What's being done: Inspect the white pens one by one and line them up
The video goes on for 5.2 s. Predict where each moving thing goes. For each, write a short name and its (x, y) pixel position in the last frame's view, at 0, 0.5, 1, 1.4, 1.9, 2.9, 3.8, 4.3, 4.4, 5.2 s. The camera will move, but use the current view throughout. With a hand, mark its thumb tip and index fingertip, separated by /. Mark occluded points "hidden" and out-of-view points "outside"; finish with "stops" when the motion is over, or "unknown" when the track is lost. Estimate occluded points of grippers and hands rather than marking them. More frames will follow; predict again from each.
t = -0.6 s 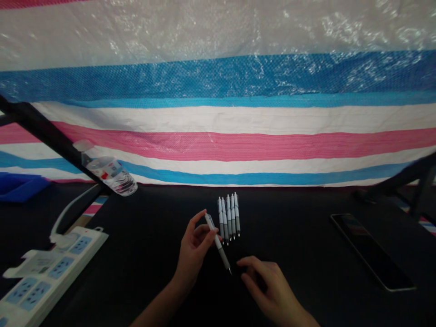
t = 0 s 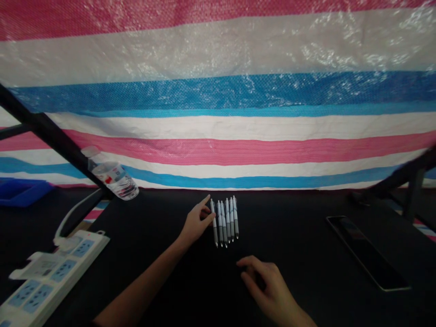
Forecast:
white pen with grey grip: (215, 223) (216, 223) (217, 223) (227, 222) (231, 220) (235, 219) (234, 222) (228, 221) (228, 217) (232, 235)
bunch of five white pens: (228, 222) (228, 222) (229, 222) (240, 221) (243, 220) (247, 218) stops
left hand: (215, 214)/(212, 199) (213, 240)/(217, 217) (223, 251)/(227, 222) (235, 247)/(242, 227) (244, 245)/(248, 225) (228, 224)/(229, 224) (228, 226)/(239, 219) (225, 226)/(236, 227) (226, 225)/(237, 225) (229, 221)/(231, 218)
right hand: (242, 274)/(236, 269) (250, 250)/(242, 239) (245, 246)/(230, 226) (253, 245)/(240, 226) (257, 243)/(244, 226) (268, 229)/(257, 222) (266, 232)/(259, 220) (258, 236)/(259, 241) (250, 239)/(254, 249) (237, 253)/(224, 262)

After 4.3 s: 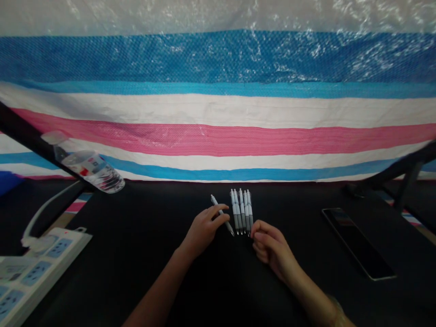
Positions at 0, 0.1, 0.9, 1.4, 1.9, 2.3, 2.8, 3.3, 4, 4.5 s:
white pen with grey grip: (223, 215) (222, 212) (226, 232) (224, 235) (224, 234) (224, 234) (224, 234) (215, 225) (226, 240) (226, 241)
left hand: (219, 221)/(230, 221) (220, 220)/(232, 220) (223, 218)/(226, 213) (223, 218)/(219, 217) (224, 217)/(221, 216) (225, 217)/(222, 216) (226, 216)/(222, 217) (211, 204)/(208, 204) (227, 220)/(223, 212) (228, 226)/(223, 221)
right hand: (254, 233)/(254, 237) (245, 237)/(249, 245) (232, 251)/(217, 260) (232, 248)/(220, 263) (231, 251)/(222, 258) (229, 259)/(221, 261) (227, 266)/(223, 273) (224, 294)/(226, 286) (227, 288)/(224, 277) (227, 268)/(225, 275)

